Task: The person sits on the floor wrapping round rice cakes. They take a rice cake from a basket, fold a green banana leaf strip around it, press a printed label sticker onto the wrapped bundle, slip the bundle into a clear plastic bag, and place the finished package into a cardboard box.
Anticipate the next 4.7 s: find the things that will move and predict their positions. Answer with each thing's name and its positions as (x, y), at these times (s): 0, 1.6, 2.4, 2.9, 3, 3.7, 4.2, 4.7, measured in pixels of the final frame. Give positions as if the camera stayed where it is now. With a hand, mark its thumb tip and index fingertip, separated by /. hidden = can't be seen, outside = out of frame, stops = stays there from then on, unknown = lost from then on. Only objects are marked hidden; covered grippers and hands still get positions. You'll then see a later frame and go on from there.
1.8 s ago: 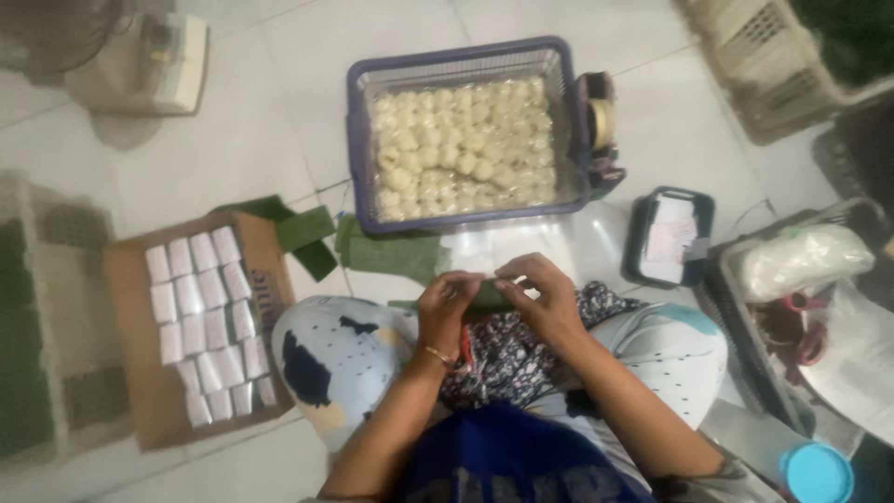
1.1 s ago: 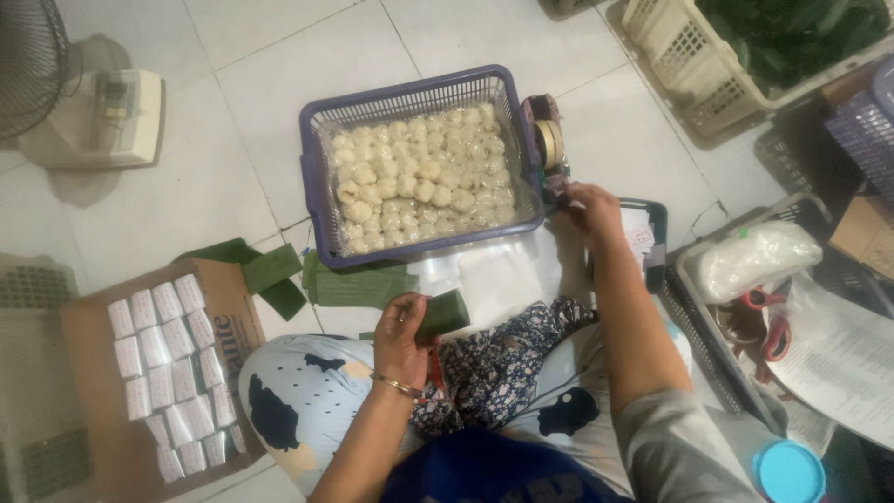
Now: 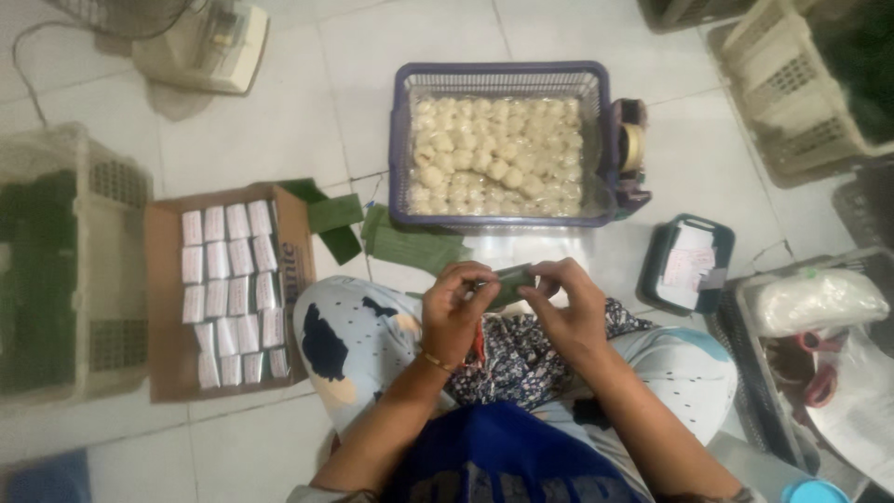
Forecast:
banana leaf wrapped rice cake package: (510, 284) (245, 294) (240, 336) stops
translucent plastic sheet: hidden hidden hidden (519, 279) (519, 279) (514, 276) (399, 154) (426, 169)
left hand: (495, 285)/(494, 276) (254, 307)/(242, 303) (172, 337)/(135, 351) (446, 276)/(442, 262) (492, 300)/(488, 291) (491, 265)/(478, 265) (346, 160)/(351, 153) (429, 189)/(430, 188)
right hand: (522, 291)/(534, 268) (411, 299)/(402, 231) (647, 244)/(644, 247) (602, 268)/(611, 265) (605, 264)/(608, 264) (567, 269)/(559, 265) (523, 267)/(527, 246) (520, 297)/(519, 279)

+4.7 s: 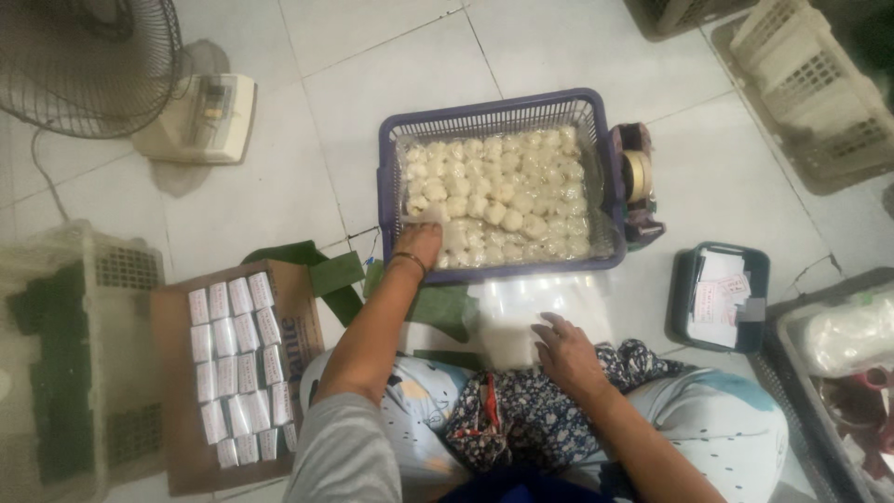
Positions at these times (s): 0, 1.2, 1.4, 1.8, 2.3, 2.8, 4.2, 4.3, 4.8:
banana leaf strip (first wrapper): hidden hidden hidden hidden hidden (415, 304) (441, 390) (445, 390) (497, 355)
round white rice cake: (432, 215) (470, 304) (479, 326) (475, 335) (489, 330) (497, 339) (483, 359) (474, 366) hidden
translucent plastic sheet: (429, 214) (507, 335) (510, 324) (493, 324) (496, 324) (492, 334) (488, 357) (480, 363) hidden
left hand: (433, 236)/(435, 234) (442, 339)/(482, 296) (466, 336)/(469, 282) (480, 340)/(450, 284) (510, 343)/(500, 301) (494, 329)/(496, 319) (412, 354)/(468, 346) (433, 332)/(484, 340) (494, 357)/(490, 325)
right hand: (539, 345)/(536, 325) (499, 337)/(503, 307) (486, 352)/(498, 324) (496, 345)/(496, 322) (498, 368)/(510, 330) (504, 357)/(509, 328) (491, 367)/(487, 344) (485, 373)/(488, 347) (505, 380)/(505, 357)

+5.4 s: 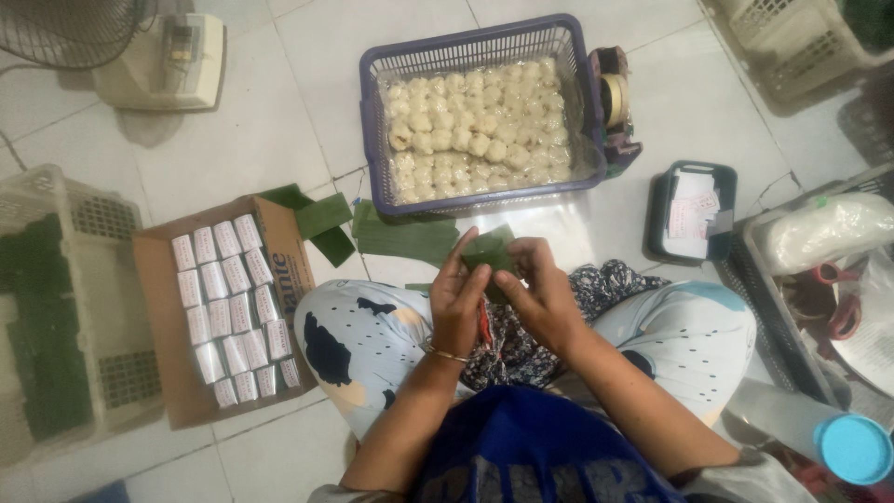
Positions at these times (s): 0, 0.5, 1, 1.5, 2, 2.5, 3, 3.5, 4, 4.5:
banana leaf strip (first wrapper): (489, 257) (496, 275) (534, 256) (534, 255) (496, 252) (486, 241) (487, 257) (489, 265) (486, 269) (461, 273)
clear plastic bag: hidden (522, 234) (522, 234) (505, 234) (469, 259) (486, 245) (489, 258) (492, 265) (489, 270) (463, 274)
printed white label: hidden hidden hidden hidden hidden (695, 210) (695, 210) (695, 210) (698, 215) (496, 261)
left hand: (485, 268)/(473, 228) (486, 271)/(494, 268) (493, 219)/(468, 226) (475, 231)/(464, 230) (453, 248)/(457, 255) (495, 260)/(484, 229) (500, 255)/(486, 235) (495, 263)/(484, 239) (492, 267)/(482, 241) (468, 269)/(462, 241)
right hand: (496, 275)/(504, 249) (496, 288)/(502, 271) (540, 258)/(552, 250) (537, 256)/(548, 246) (512, 253)/(520, 242) (512, 254)/(511, 244) (514, 262)/(509, 254) (664, 217)/(688, 217) (708, 199)/(714, 202) (510, 267)/(512, 242)

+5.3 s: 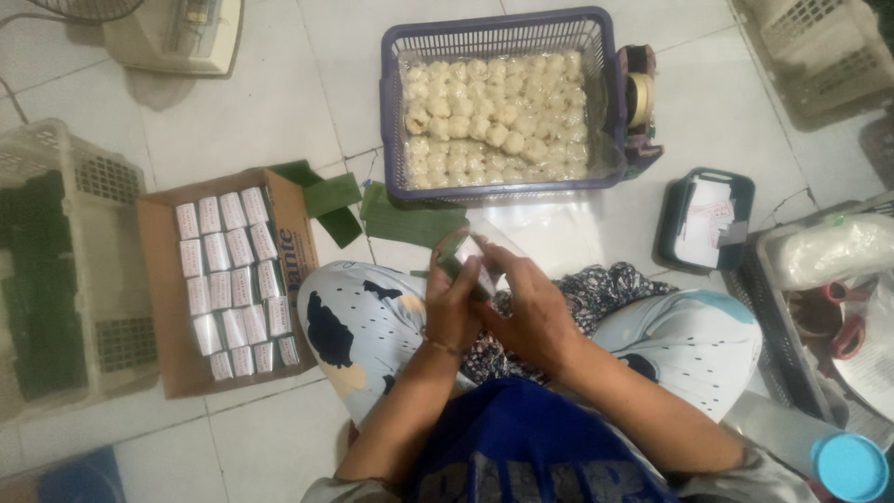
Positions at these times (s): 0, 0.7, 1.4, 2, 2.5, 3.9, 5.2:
banana leaf strip (first wrapper): (465, 264) (522, 268) (525, 262) (527, 247) (526, 249) (315, 338) hidden
clear plastic bag: (474, 256) (522, 264) (525, 261) (529, 246) (528, 248) (315, 338) hidden
printed white label: (472, 261) (517, 244) hidden hidden hidden hidden hidden
left hand: (473, 260)/(467, 232) (506, 251)/(510, 250) (508, 246)/(503, 249) (528, 258)/(522, 249) (526, 268)/(527, 259) (319, 334)/(313, 337) (320, 318)/(302, 275)
right hand: (477, 301)/(489, 245) (553, 244)/(554, 214) (656, 161)/(651, 160) (640, 173)/(639, 173) (540, 256)/(546, 262) (459, 252)/(459, 207) (473, 268)/(473, 230)

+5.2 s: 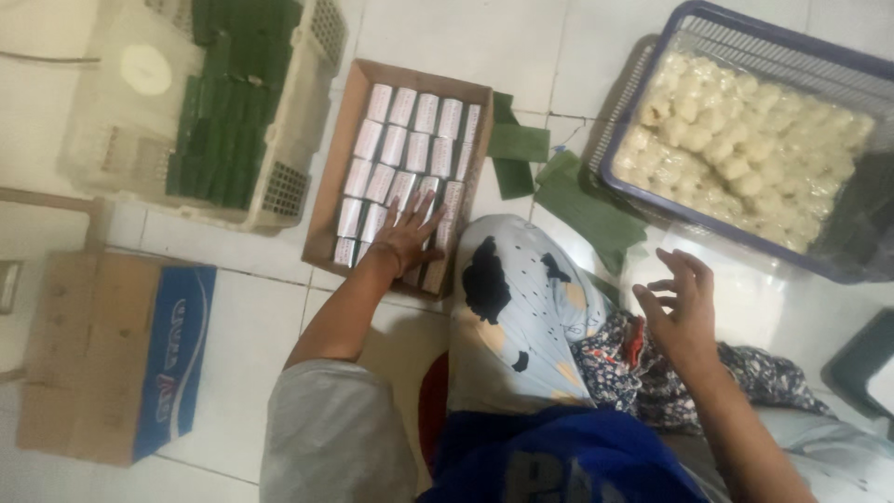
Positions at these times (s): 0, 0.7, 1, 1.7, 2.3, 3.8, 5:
round white rice cake: hidden hidden hidden hidden hidden (733, 264) (663, 265)
translucent plastic sheet: hidden (710, 304) (710, 304) (694, 293) (703, 233) (811, 305) (786, 300)
left hand: (444, 254)/(444, 206) (598, 226)/(592, 237) (631, 268)/(608, 264) (618, 241)/(606, 245) (637, 176)/(644, 169) (731, 250)/(703, 228) (675, 274)/(656, 236)
right hand: (638, 289)/(661, 252) (772, 324)/(784, 314) (714, 318)/(721, 304) (664, 306)/(667, 291) (667, 309)/(673, 290) (731, 287)/(787, 257) (697, 307)/(737, 267)

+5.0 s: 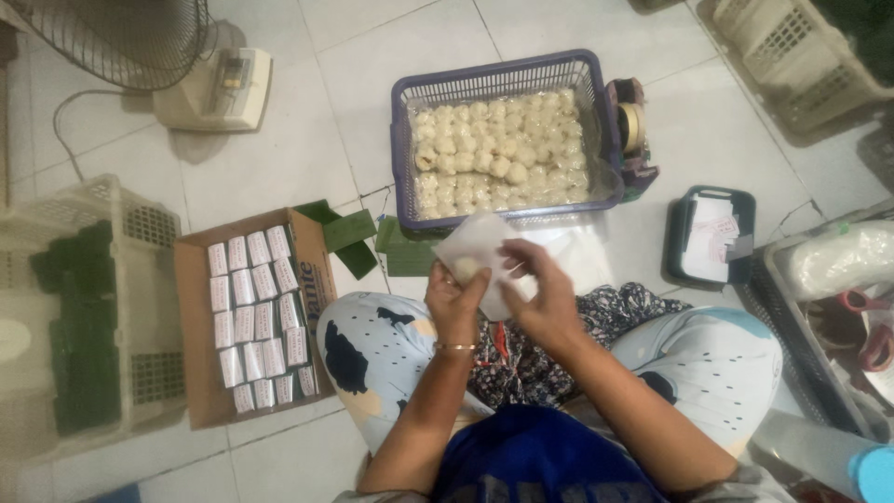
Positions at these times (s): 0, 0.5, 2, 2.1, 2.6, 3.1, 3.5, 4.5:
banana leaf strip (second wrapper): (411, 251) (411, 251) (435, 260) (436, 262) (459, 301) (495, 276) (487, 261) (534, 258)
round white rice cake: (468, 268) (488, 263) (525, 272) (518, 274) (486, 284) hidden hidden hidden
translucent plastic sheet: (483, 260) (497, 258) (525, 283) (523, 281) (490, 286) hidden hidden hidden
left hand: (487, 269)/(463, 248) (498, 269)/(495, 251) (408, 253)/(403, 250) (418, 260)/(422, 249) (436, 259)/(493, 256) (492, 268)/(472, 242) (492, 282)/(463, 235) (483, 249)/(481, 247)
right hand: (499, 287)/(506, 244) (505, 283)/(530, 238) (563, 271)/(559, 262) (558, 268)/(555, 258) (491, 287)/(498, 268) (501, 289)/(496, 272) (494, 287)/(499, 253) (535, 261)/(546, 254)

